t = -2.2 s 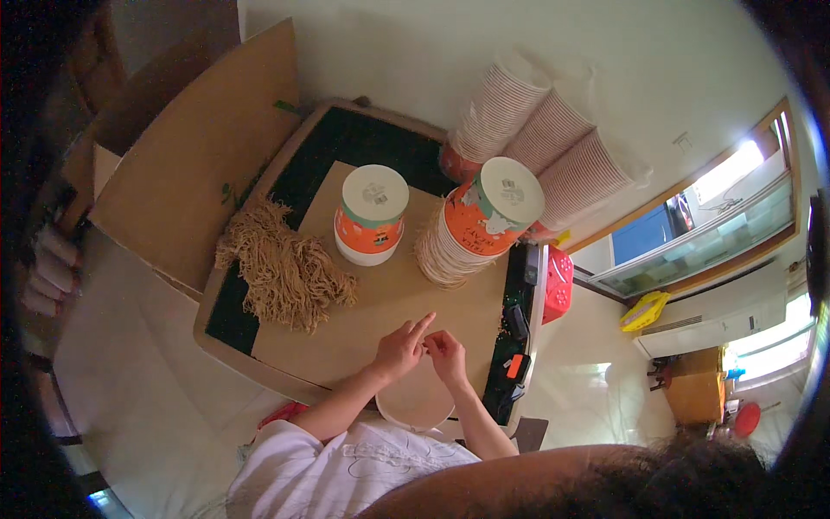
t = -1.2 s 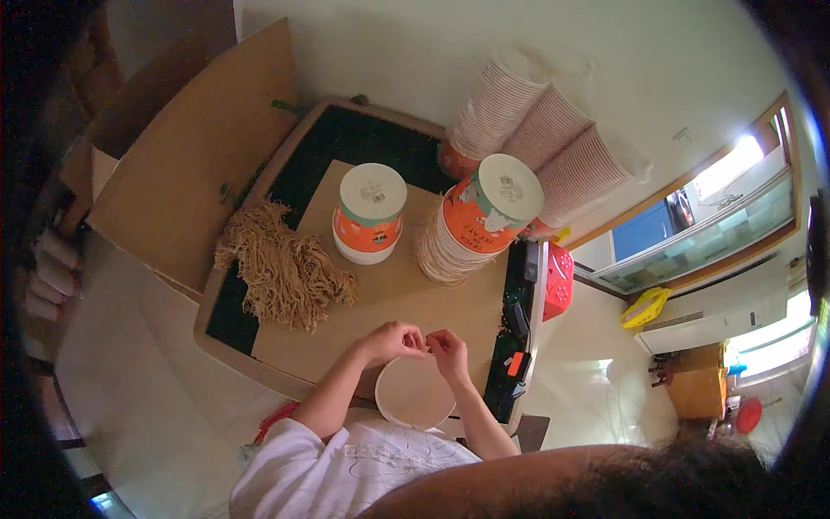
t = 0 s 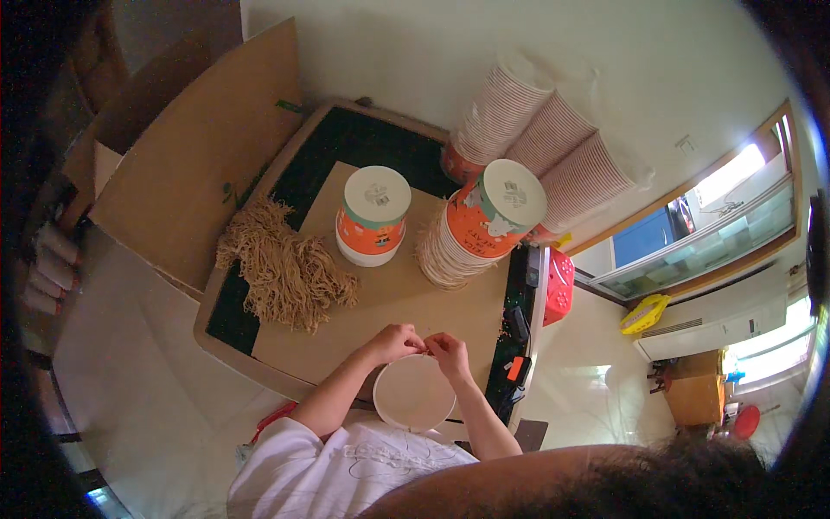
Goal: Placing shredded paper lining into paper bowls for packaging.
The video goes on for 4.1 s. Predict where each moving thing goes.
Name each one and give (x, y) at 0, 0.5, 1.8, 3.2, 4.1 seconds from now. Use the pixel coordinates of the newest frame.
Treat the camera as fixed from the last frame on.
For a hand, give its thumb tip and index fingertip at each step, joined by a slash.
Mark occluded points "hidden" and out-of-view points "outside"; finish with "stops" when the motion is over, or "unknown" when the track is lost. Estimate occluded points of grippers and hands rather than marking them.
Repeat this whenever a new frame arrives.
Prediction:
left hand: (418, 352)/(422, 348) (417, 352)/(417, 351) (424, 349)/(425, 350) (439, 348)/(439, 349) (426, 352)/(427, 352)
right hand: (429, 342)/(427, 343) (429, 341)/(428, 342) (432, 348)/(430, 348) (445, 349)/(445, 350) (447, 339)/(446, 340)

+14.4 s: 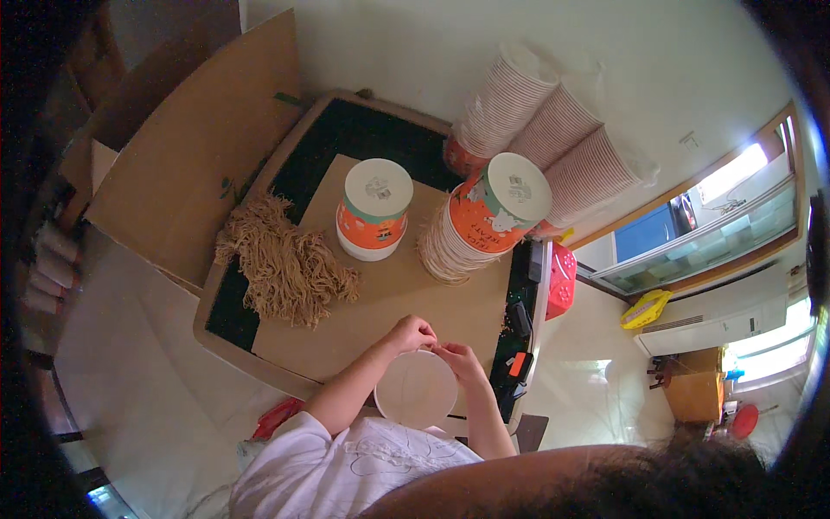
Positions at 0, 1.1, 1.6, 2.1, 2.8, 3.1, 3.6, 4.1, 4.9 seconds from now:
tan twine handle: (429, 348) (415, 375) (409, 376) (408, 375) (404, 377) (406, 377) (407, 377) (410, 378) (417, 372)

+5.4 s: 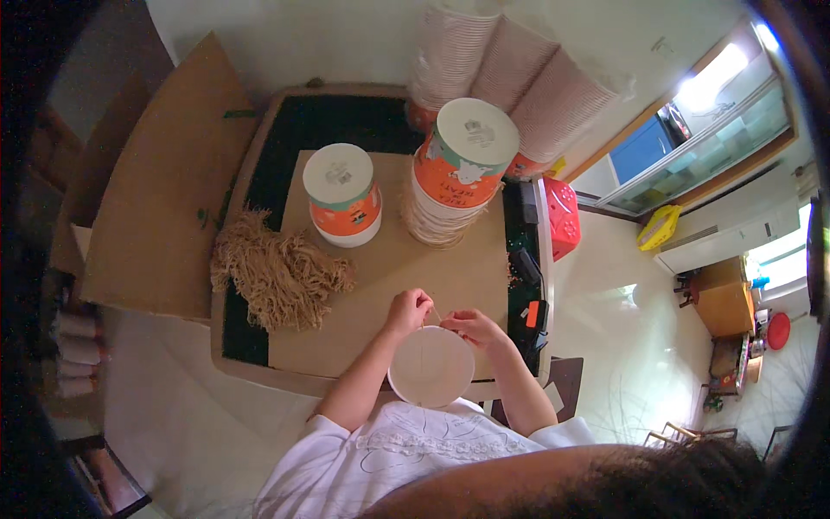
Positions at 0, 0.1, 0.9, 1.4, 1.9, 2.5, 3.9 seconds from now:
orange and green paper bucket: (431, 367) (430, 367) (429, 366) (429, 364) (426, 363) (425, 340) (413, 346)
tan twine handle: (429, 340) (429, 339) (420, 354) (423, 352) (428, 345) (426, 339) (424, 319)
left hand: (430, 303)/(429, 305) (429, 308)/(429, 307) (435, 322)/(435, 318) (437, 317)/(439, 314) (441, 303)/(441, 302) (395, 296)/(392, 290) (393, 307)/(393, 307)
right hand: (444, 322)/(442, 326) (444, 322)/(442, 326) (441, 319)/(440, 326) (441, 321)/(439, 327) (441, 316)/(436, 317) (462, 331)/(467, 325) (458, 314)/(455, 316)

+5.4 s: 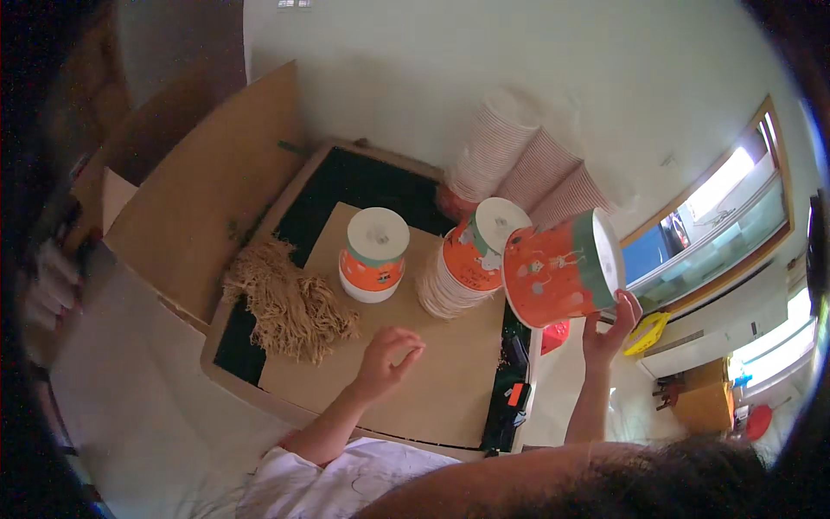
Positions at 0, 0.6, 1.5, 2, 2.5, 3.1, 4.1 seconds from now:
orange and green paper bucket: (562, 270) (525, 225) (493, 239) stops
orange and green paper bucket: (376, 250) (376, 250) (376, 250) (376, 250) (370, 256) (365, 257) (407, 337)
left hand: (418, 351)/(419, 346) (412, 346)/(412, 343) (412, 342)/(412, 339) (369, 312)/(368, 306) (331, 268)/(330, 267) (326, 268)/(329, 272) (330, 321)/(329, 319)
right hand: (599, 310)/(621, 295) (563, 260)/(575, 242) (526, 272)/(528, 253) (503, 302)/(515, 280) (410, 286)/(400, 285) (400, 284)/(394, 289) (438, 380)/(433, 375)

